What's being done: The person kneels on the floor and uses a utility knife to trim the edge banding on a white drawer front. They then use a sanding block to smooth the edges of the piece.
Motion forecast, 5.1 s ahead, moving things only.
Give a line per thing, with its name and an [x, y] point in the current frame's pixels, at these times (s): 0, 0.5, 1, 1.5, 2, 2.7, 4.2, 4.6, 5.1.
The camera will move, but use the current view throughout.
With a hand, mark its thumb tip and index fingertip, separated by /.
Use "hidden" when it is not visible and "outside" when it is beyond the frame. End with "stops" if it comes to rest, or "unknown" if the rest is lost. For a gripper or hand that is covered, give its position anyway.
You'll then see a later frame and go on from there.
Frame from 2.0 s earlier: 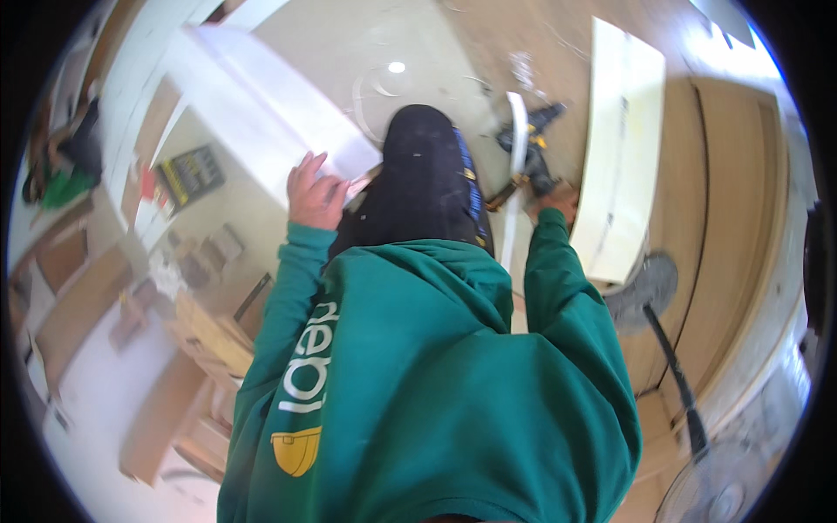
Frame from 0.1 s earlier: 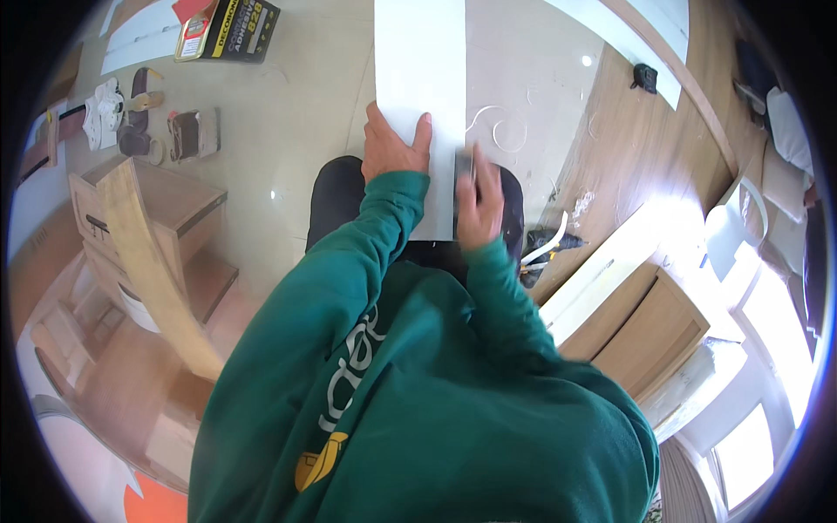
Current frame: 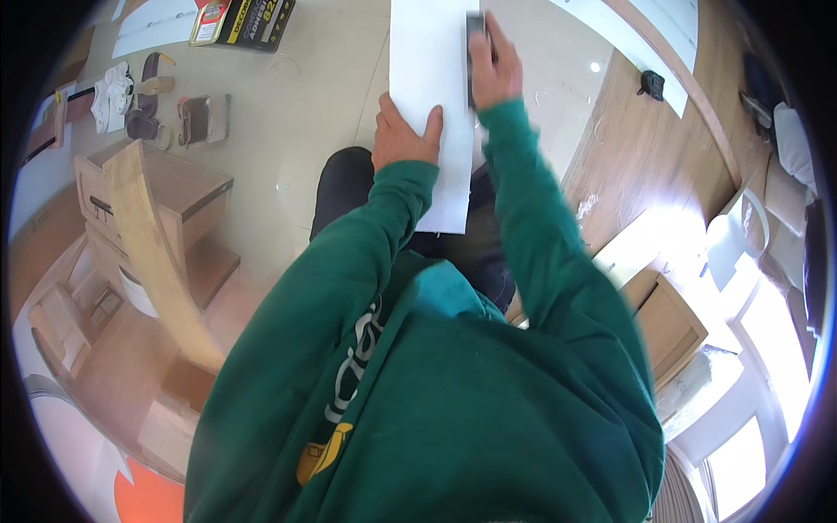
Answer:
white wooden drawer: [432, 92] [432, 90] [431, 94] [415, 86] [423, 94] [422, 95] [422, 89] [423, 90] [412, 85]
sanding block: [476, 52] [477, 64] [473, 63] [435, 205] [490, 209] [469, 192] [474, 105] [475, 110] [461, 167]
right hand: [468, 63]/[480, 41] [474, 73]/[484, 52] [465, 71]/[478, 45] [443, 210]/[453, 175] [460, 225]/[491, 187] [470, 170]/[478, 148] [476, 99]/[479, 83] [476, 103]/[477, 87] [461, 145]/[470, 121]

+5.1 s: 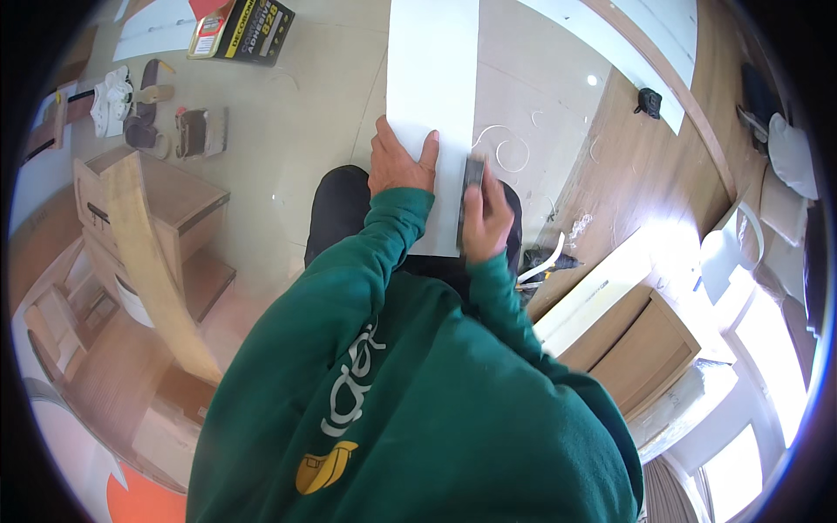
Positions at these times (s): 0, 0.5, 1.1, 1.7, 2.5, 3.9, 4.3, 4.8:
white wooden drawer: [432, 105] [434, 52] [444, 57] [432, 93] [443, 106] [435, 87] [437, 82] [440, 57]
sanding block: [471, 194] [467, 180] [484, 74] [477, 139] [496, 89] [464, 240] [474, 235] [514, 247]
left hand: [436, 137]/[385, 120] [430, 134]/[384, 118] [438, 135]/[388, 119] [438, 134]/[386, 121] [444, 133]/[394, 118] [439, 115]/[387, 91] [443, 123]/[393, 97] [460, 211]/[472, 175]
right hand: [474, 172]/[485, 148] [464, 175]/[480, 148] [479, 99]/[490, 82] [479, 132]/[488, 110] [497, 102]/[501, 84] [467, 233]/[481, 208] [474, 233]/[487, 211] [543, 236]/[524, 225]

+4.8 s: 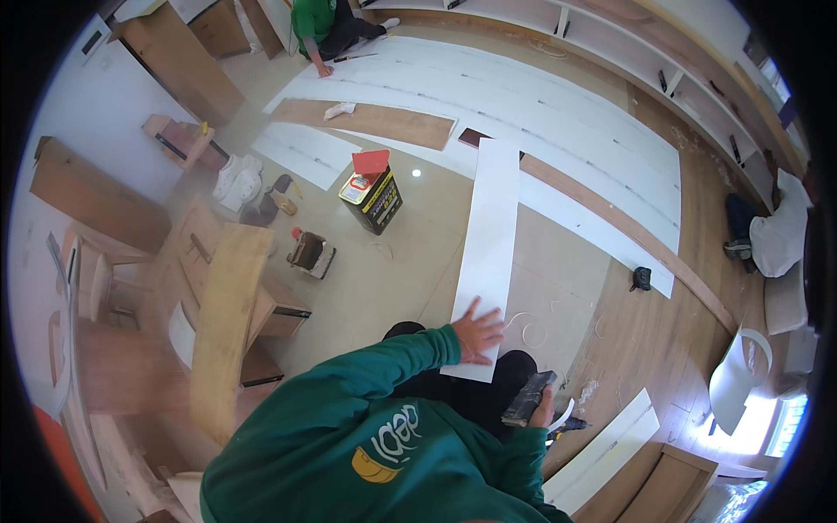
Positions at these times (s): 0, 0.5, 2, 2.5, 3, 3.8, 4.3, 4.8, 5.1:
white wooden drawer: [488, 255] [486, 245] [488, 255] [490, 256] [484, 271] [493, 231] [496, 216] stops
sanding block: [528, 399] [547, 414] [492, 384] [502, 348] [506, 317] [521, 209] [527, 167] [517, 176] [520, 160]
left hand: [489, 364]/[500, 339] [484, 379]/[488, 373] [480, 329]/[484, 306] [481, 311]/[470, 289] [483, 312]/[471, 288] [499, 215]/[463, 203] [502, 221]/[467, 209] stops
right hand: [551, 386]/[537, 382] [567, 406]/[559, 398] [499, 371]/[500, 363] [502, 346]/[508, 339] [510, 310]/[515, 303] [520, 207]/[527, 202] [521, 171]/[532, 164] [513, 178]/[525, 165] [514, 166]/[525, 157]

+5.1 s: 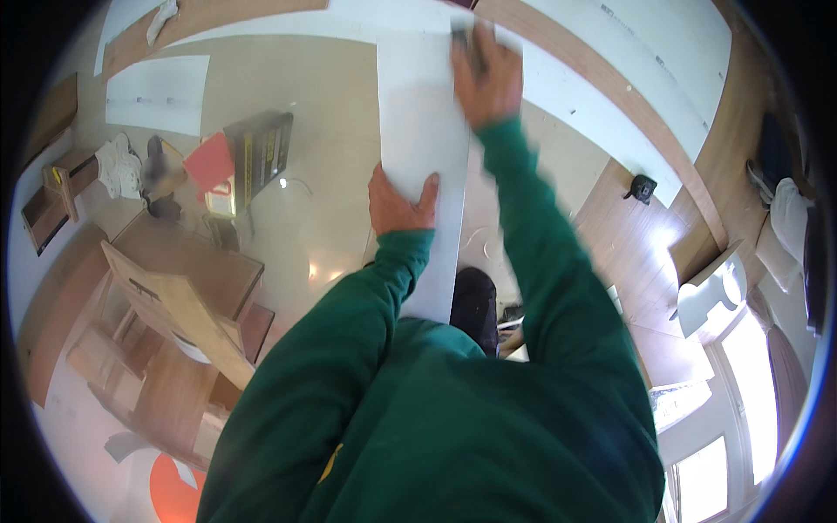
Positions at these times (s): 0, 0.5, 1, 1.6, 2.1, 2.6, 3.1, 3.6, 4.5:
sanding block: [466, 52] [465, 44] [476, 51] [480, 96] [480, 62] [475, 69] [467, 116] [467, 135] [465, 219]
right hand: [453, 70]/[475, 41] [465, 63]/[486, 37] [463, 65]/[485, 43] [467, 109]/[478, 89] [468, 69]/[473, 58] [463, 82]/[483, 57] [450, 129]/[471, 94] [461, 137]/[482, 104] [475, 194]/[479, 181]

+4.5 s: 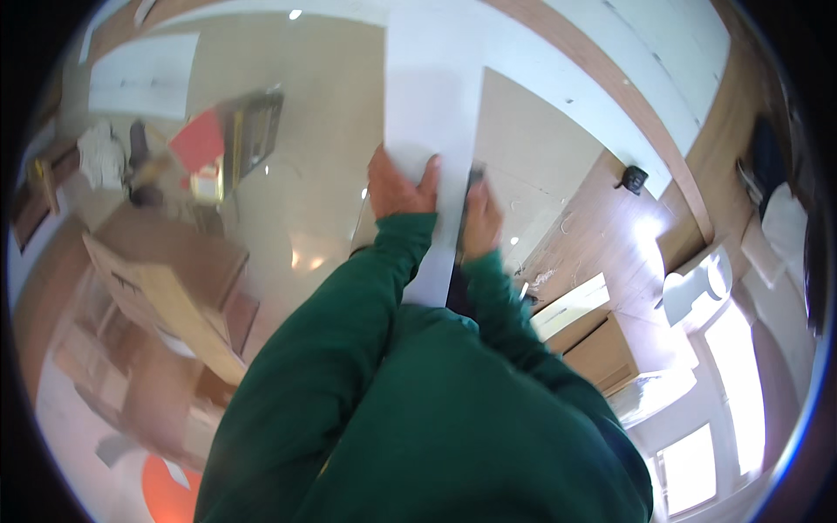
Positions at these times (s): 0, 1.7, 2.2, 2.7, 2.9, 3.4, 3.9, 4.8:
white wooden drawer: [432, 137] [431, 176] [408, 194] [412, 208] [414, 222] [412, 219] [408, 206] [475, 263]
sanding block: [471, 203] [467, 272] [466, 319] [462, 333] stops
yellow and black utility knife: hidden hidden [488, 314] [473, 312] [464, 306] [509, 351] [434, 318] [578, 290]
left hand: [436, 161]/[384, 144] [418, 148]/[380, 118] [395, 135]/[419, 122] [383, 198]/[419, 184] [389, 222]/[424, 215] [395, 233]/[427, 203] [384, 167]/[423, 122] [436, 297]/[426, 288]
right hand: [479, 178]/[481, 165] [454, 268]/[475, 245] [456, 317]/[477, 306] [486, 308]/[494, 309] [474, 298]/[480, 307] [516, 339]/[519, 334] [416, 323]/[430, 307] [576, 286]/[587, 277]

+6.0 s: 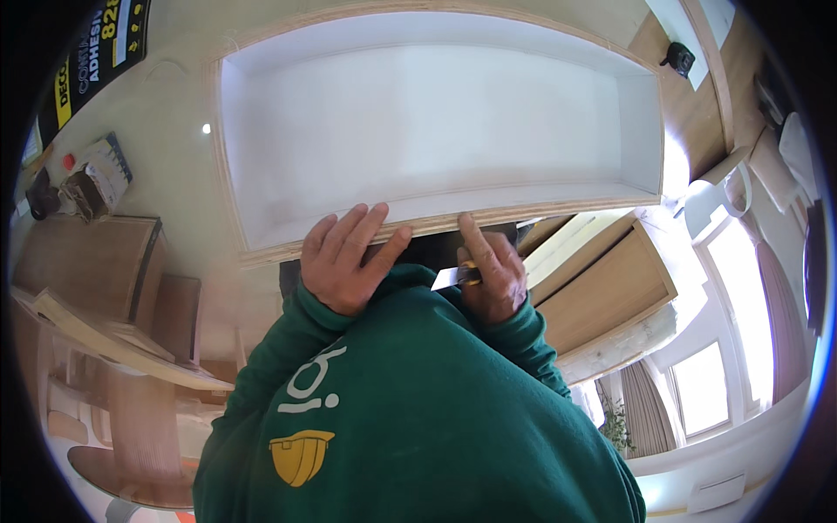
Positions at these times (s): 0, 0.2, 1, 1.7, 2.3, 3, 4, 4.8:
white wooden drawer: [438, 131] [438, 131] [491, 164] [522, 185] [488, 148] [454, 109] [344, 66] [339, 94]
yellow and black utility knife: [464, 275] [458, 285] [557, 268] [643, 177] [656, 177] [466, 316] [504, 102] hidden
left hand: [381, 246]/[404, 225] [382, 250]/[402, 229] [331, 242]/[360, 218] [356, 303]/[357, 271] [266, 157]/[210, 114] [262, 152]/[242, 118] [223, 232]/[163, 224] [233, 244]/[171, 245]
right hand: [471, 256]/[470, 216] [461, 258]/[456, 225] [584, 247]/[577, 223] [646, 169]/[649, 165] [658, 171]/[657, 166] [441, 271]/[440, 266] [501, 103]/[498, 90] [451, 202]/[450, 192]

